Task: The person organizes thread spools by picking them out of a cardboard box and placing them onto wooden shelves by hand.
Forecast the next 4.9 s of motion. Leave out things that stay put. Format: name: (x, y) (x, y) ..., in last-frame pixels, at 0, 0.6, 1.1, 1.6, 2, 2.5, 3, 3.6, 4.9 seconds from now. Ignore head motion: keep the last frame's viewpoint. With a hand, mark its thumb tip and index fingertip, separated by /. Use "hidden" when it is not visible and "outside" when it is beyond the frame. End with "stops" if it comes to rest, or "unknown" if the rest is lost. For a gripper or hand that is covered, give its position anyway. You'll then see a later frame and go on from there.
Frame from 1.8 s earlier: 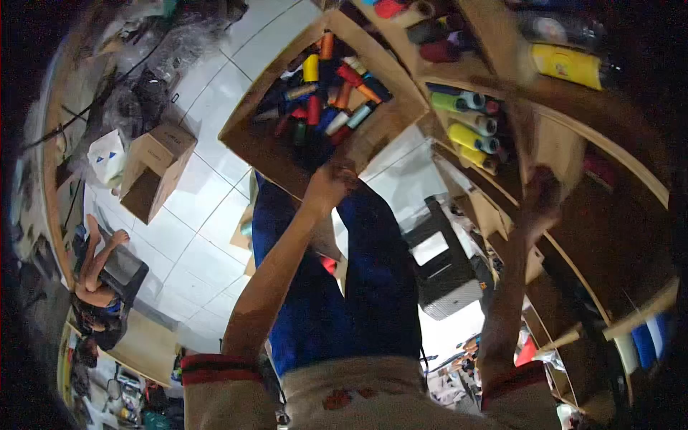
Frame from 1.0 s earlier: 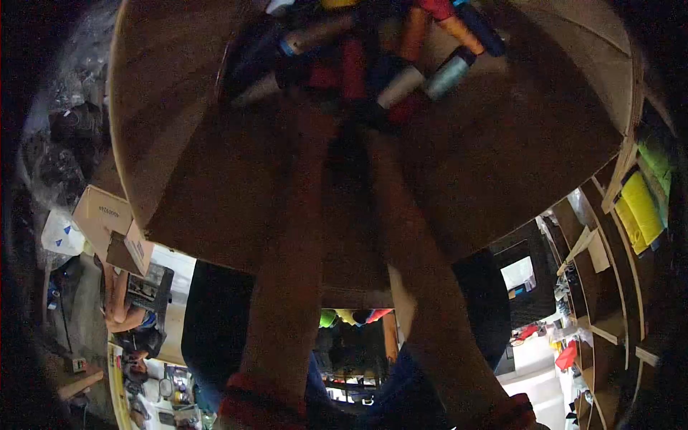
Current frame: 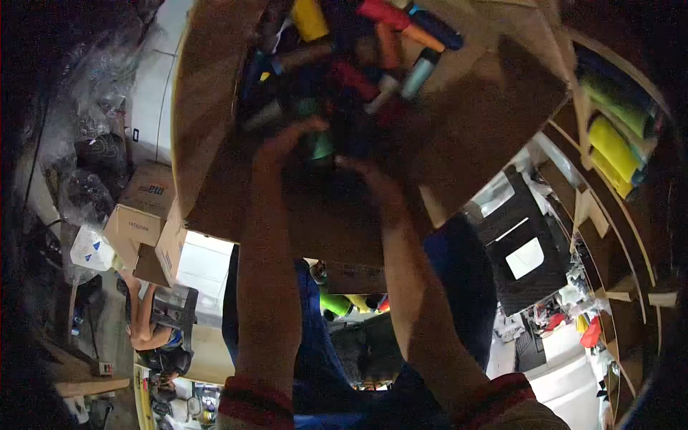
large blue thread spool: hidden (382, 265) outside outside hidden hidden hidden hidden hidden
green thread spool: (315, 131) (275, 182) (348, 393) (432, 418) (426, 401) outside hidden hidden hidden
large black thread spool: hidden (334, 161) (446, 415) (508, 428) (508, 423) hidden hidden hidden hidden
orange thread spool: hidden hidden (550, 387) (588, 392) (575, 382) hidden hidden hidden hidden
left hand: (317, 125)/(316, 118) (237, 203)/(272, 169) outside/(427, 357) outside/(515, 381) outside/(533, 384) unknown
right hand: (339, 163)/(361, 130) (364, 318)/(410, 191) outside unknown

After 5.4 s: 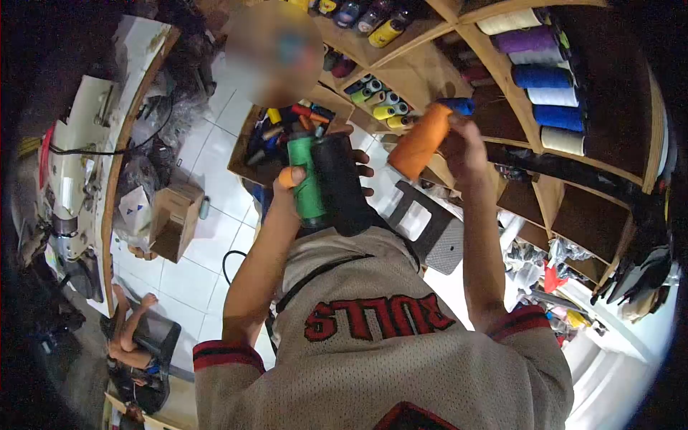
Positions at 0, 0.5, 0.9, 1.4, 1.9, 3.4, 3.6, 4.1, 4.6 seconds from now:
green thread spool: (306, 180) (292, 164) (309, 167) (323, 151) (333, 155) (406, 102) (440, 54) (451, 49) hidden
large black thread spool: (341, 183) (321, 160) (330, 160) (349, 144) (424, 82) hidden hidden hidden hidden
orange thread spool: (420, 141) (455, 66) hidden hidden hidden hidden hidden hidden hidden
dark brown thread spool: hidden hidden hidden hidden (351, 149) (355, 147) (336, 156) (327, 165) (373, 128)
left hand: (298, 176)/(354, 133) (285, 160)/(317, 111) (297, 169)/(313, 122) (323, 146)/(338, 113) (335, 148)/(341, 125) (343, 124)/(336, 119) (327, 134)/(317, 130) (321, 151)/(304, 142) (384, 140)/(353, 101)
right hand: (456, 116)/(433, 108) (467, 76)/(474, 84) (458, 63)/(463, 65) (425, 77)/(423, 69) (439, 73)/(441, 65) (422, 87)/(417, 78) (455, 61)/(459, 59) (446, 52)/(452, 46) (421, 69)/(416, 60)

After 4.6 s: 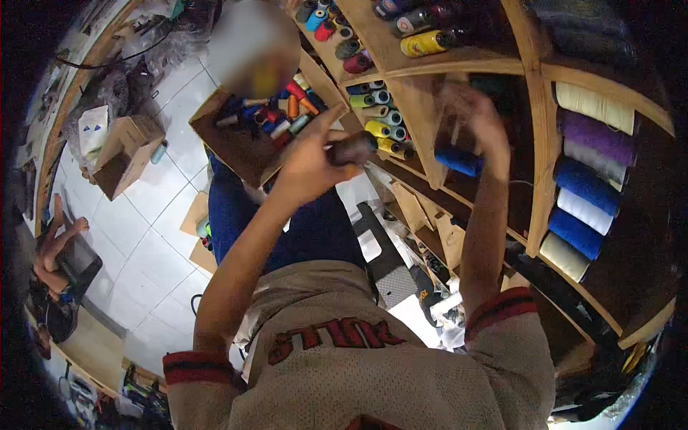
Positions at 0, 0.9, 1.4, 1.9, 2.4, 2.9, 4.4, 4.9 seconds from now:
large blue thread spool: (459, 161) (459, 161) (474, 176) hidden hidden hidden outside outside
left hand: (359, 172)/(341, 104) (321, 168)/(291, 110) (318, 175)/(319, 119) unknown
right hand: (447, 102)/(445, 89) (473, 90)/(484, 87) (451, 173)/(464, 160) (532, 422)/(611, 250) (247, 334)/(248, 243) (476, 199)/(424, 176) (425, 325)/(399, 299) (343, 324)/(430, 274)

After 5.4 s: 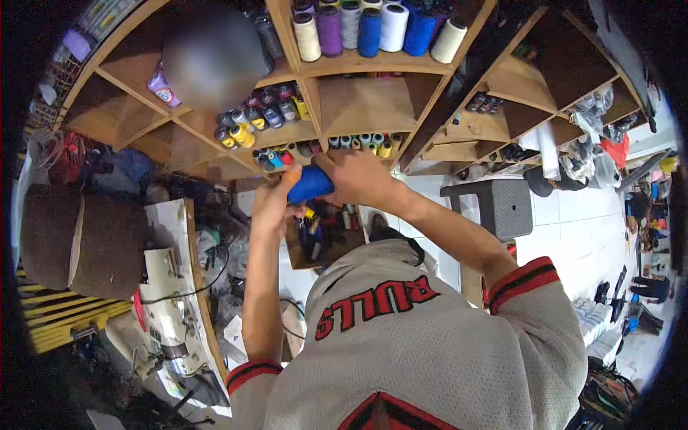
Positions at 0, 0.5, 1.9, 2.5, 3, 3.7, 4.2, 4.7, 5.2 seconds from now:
large blue thread spool: (310, 184) (343, 149) hidden hidden hidden hidden hidden hidden hidden
small yellow thread spool: hidden hidden hidden hidden hidden (505, 156) (498, 143) (485, 148) (485, 149)
small dark thread spool: hidden hidden hidden hidden hidden (544, 116) (520, 49) (512, 47) hidden
small dark thread spool with blue core: hidden hidden hidden hidden hidden hidden (487, 138) (474, 144) (473, 145)
left hand: (297, 166)/(300, 179) (290, 170)/(323, 172) (389, 176)/(386, 176) (441, 192)/(435, 188) (447, 179)/(441, 179) (506, 146)/(501, 142) (498, 133)/(492, 127) (484, 139)/(480, 134) (484, 140)/(478, 135)
right hand: (332, 200)/(321, 160) (356, 146)/(359, 124) (466, 127)/(469, 128) (448, 114)/(452, 111) (449, 138)/(451, 137) (541, 121)/(539, 107) (515, 49)/(522, 46) (505, 54)/(510, 55) (512, 45)/(512, 36)

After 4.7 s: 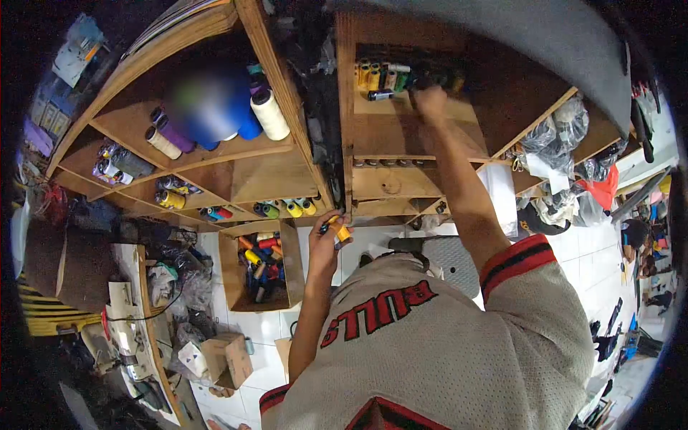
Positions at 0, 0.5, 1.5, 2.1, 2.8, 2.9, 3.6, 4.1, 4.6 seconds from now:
small yellow thread spool: (341, 231) (343, 231) (333, 234) (335, 237) (331, 238) (334, 235) (441, 84) hidden hidden
small gray thread spool with blue core: (381, 96) (381, 96) (381, 96) (375, 94) (369, 88) (369, 88) (363, 82) stops
small dark thread spool with blue core: (325, 228) (325, 228) (317, 232) (317, 234) (314, 234) (316, 231) (347, 179) (347, 195) (382, 166)
left hand: (338, 221)/(339, 213) (340, 221)/(338, 213) (330, 223)/(328, 217) (331, 226)/(328, 219) (325, 228)/(325, 219) (329, 225)/(330, 217) (364, 174)/(362, 165) (347, 198)/(346, 183) (390, 184)/(371, 152)
right hand: (411, 92)/(422, 92) (408, 79)/(410, 67) (422, 88)/(431, 85) (374, 105)/(380, 93) (363, 92)/(374, 70) (362, 91)/(377, 75) (438, 97)/(448, 91) (428, 85)/(431, 85) (385, 168)/(385, 155)

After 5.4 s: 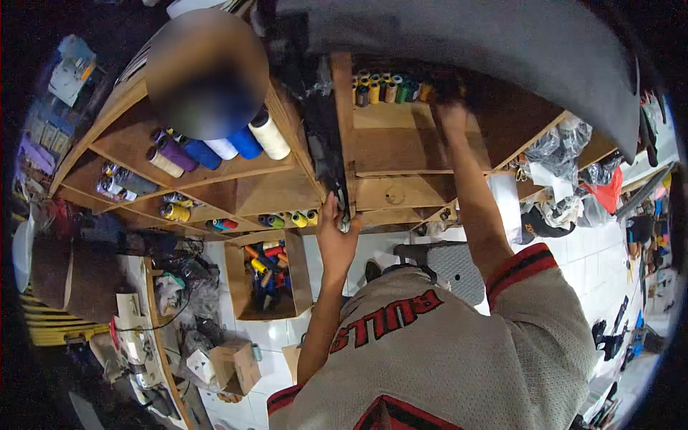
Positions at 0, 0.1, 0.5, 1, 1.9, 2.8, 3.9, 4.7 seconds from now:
cream thread spool: hidden hidden hidden hidden (269, 251) (241, 267) (207, 262) (203, 212)
left hand: (358, 217)/(332, 193) (350, 222)/(326, 199) (299, 275)/(293, 264) (246, 310)/(246, 308) (277, 293)/(275, 290) (242, 271)/(239, 270) (203, 259)/(200, 256) (210, 223)/(199, 217)
right hand: (432, 96)/(445, 96) (438, 103)/(453, 104) (317, 249)/(314, 247) (269, 293)/(271, 290) (273, 254)/(270, 247) (238, 258)/(243, 256) (212, 266)/(214, 257) (209, 229)/(209, 212)

